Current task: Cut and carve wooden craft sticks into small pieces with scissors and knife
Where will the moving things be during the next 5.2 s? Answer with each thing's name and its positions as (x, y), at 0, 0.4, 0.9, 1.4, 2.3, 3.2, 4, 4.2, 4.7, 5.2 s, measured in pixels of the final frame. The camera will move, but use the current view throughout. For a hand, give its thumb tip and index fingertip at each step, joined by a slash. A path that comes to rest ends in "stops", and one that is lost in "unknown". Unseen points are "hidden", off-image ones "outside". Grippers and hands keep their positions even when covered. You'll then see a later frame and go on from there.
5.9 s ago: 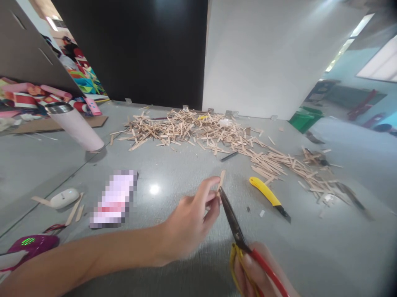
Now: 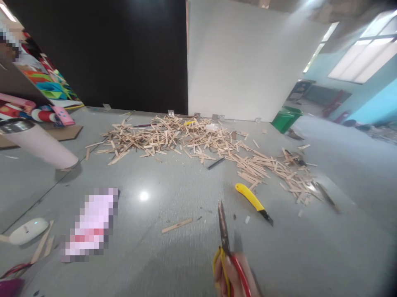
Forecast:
scissors with red and yellow handles: hidden (220, 248) (223, 245) (221, 243) (221, 241) (231, 226) (246, 252) (246, 251) (244, 254) (236, 233)
wooden craft stick: (177, 225) (177, 225) (177, 225) (177, 225) (182, 218) (199, 156) (214, 196) (215, 198) (216, 198) (205, 177)

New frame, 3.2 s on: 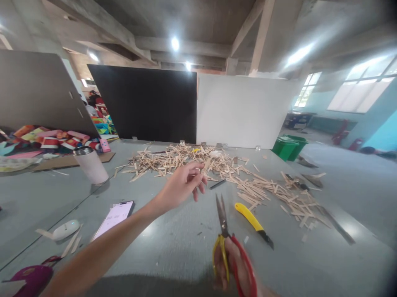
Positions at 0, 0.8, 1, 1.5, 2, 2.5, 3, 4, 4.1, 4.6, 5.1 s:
scissors with red and yellow handles: (225, 234) (240, 264) (240, 262) (236, 263) (226, 234) (229, 251) (232, 261) (235, 275) (235, 275) (237, 270) (233, 264)
wooden craft stick: (198, 169) (209, 201) (211, 204) (212, 205) (203, 187) (205, 194) (209, 199) (213, 206) stops
left hand: (208, 174)/(206, 169) (210, 210)/(209, 216) (211, 216)/(211, 220) (210, 217)/(212, 218) (204, 200)/(206, 198) (205, 209)/(209, 203) (204, 215)/(209, 209) (208, 222)/(215, 207) (209, 223)/(215, 208) (207, 221)/(214, 212) (205, 219)/(212, 214)
right hand: (229, 237)/(216, 268) (241, 265)/outside (240, 261)/outside (235, 261)/outside (221, 229)/(228, 277) (222, 250)/outside (225, 263)/outside (226, 276)/outside (227, 275)/outside (229, 270)/outside (231, 263)/outside

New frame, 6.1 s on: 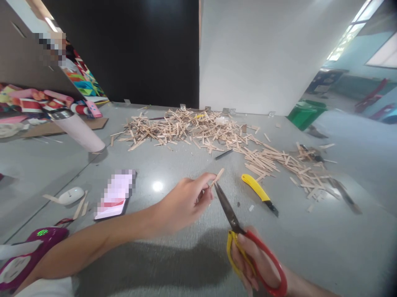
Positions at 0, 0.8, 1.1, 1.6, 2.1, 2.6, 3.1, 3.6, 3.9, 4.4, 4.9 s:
scissors with red and yellow handles: (238, 230) (237, 227) (238, 230) (239, 234) (249, 234) (251, 234) (244, 236) (243, 236) (242, 235) (245, 229) (245, 227)
wooden craft stick: (217, 178) (218, 178) (217, 180) (219, 183) (213, 189) (209, 177) (211, 183) (213, 187) (213, 187) (205, 174) (208, 168)
left hand: (209, 192)/(217, 185) (208, 190)/(218, 188) (208, 194)/(219, 190) (210, 194)/(218, 197) (221, 191)/(224, 192) (210, 184)/(212, 188) (208, 191)/(216, 191) (209, 197)/(214, 206) (210, 196)/(212, 206) (198, 181)/(202, 187) (206, 171)/(213, 178)
right hand: (232, 230)/(242, 271) (234, 230)/(235, 263) (229, 234)/(239, 269) (226, 237)/(245, 274) (245, 234)/(263, 282) (248, 236)/(264, 284) (248, 236)/(251, 284) (241, 234)/(251, 281) (238, 234)/(249, 280) (244, 226)/(259, 276) (250, 228)/(239, 270)

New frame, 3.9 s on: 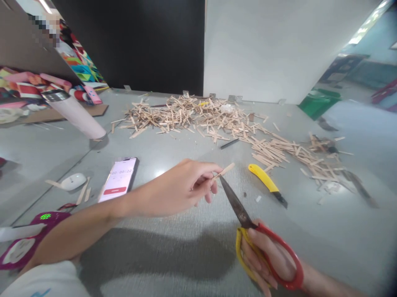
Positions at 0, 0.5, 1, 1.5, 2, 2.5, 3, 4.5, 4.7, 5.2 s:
scissors with red and yellow handles: (249, 225) (253, 220) (254, 218) (253, 229) (250, 231) (249, 232) (249, 230) (249, 211) stops
wooden craft stick: (220, 174) (211, 161) (216, 154) (219, 166) (222, 172) (222, 173) (221, 172) (205, 147) (212, 156) (215, 163)
left hand: (217, 184)/(219, 195) (203, 169)/(207, 176) (213, 156)/(220, 166) (222, 174)/(221, 172) (226, 185)/(221, 181) (223, 190)/(219, 185) (221, 186)/(219, 184) (192, 157)/(205, 150) (208, 160)/(211, 159) (210, 163)/(216, 166)
right hand: (245, 225)/(256, 270) (253, 217)/(267, 267) (260, 219)/(247, 261) (260, 234)/(244, 271) (249, 237)/(247, 275) (243, 234)/(254, 277) (241, 232)/(257, 279) (244, 212)/(257, 251) (244, 207)/(240, 242) (247, 210)/(243, 244)

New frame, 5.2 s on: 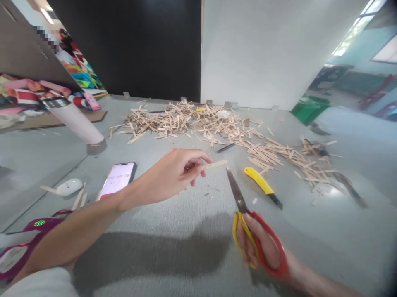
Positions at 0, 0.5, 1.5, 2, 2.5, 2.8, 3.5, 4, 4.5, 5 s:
scissors with red and yellow handles: (244, 211) (246, 223) (250, 224) (252, 227) (251, 233) (250, 234) (273, 177) (274, 172) stops
wooden craft stick: (212, 166) (215, 171) (225, 173) (223, 172) (218, 181) (217, 181) (209, 169) (220, 191) (207, 180) (210, 174)
left hand: (207, 166)/(213, 169) (207, 172)/(216, 173) (219, 169)/(225, 177) (220, 171)/(221, 178) (212, 163)/(220, 178) (214, 165)/(220, 174) (215, 175)/(213, 164) (224, 177)/(217, 184) (218, 181)/(216, 178) (218, 180)/(218, 175)
right hand: (243, 212)/(240, 247) (250, 227)/(242, 263) (246, 225)/(252, 265) (249, 232)/(255, 267) (251, 241)/(254, 273) (250, 241)/(254, 273) (268, 180)/(281, 191) (264, 182)/(249, 181) (261, 178)/(260, 171) (244, 185)/(248, 187)

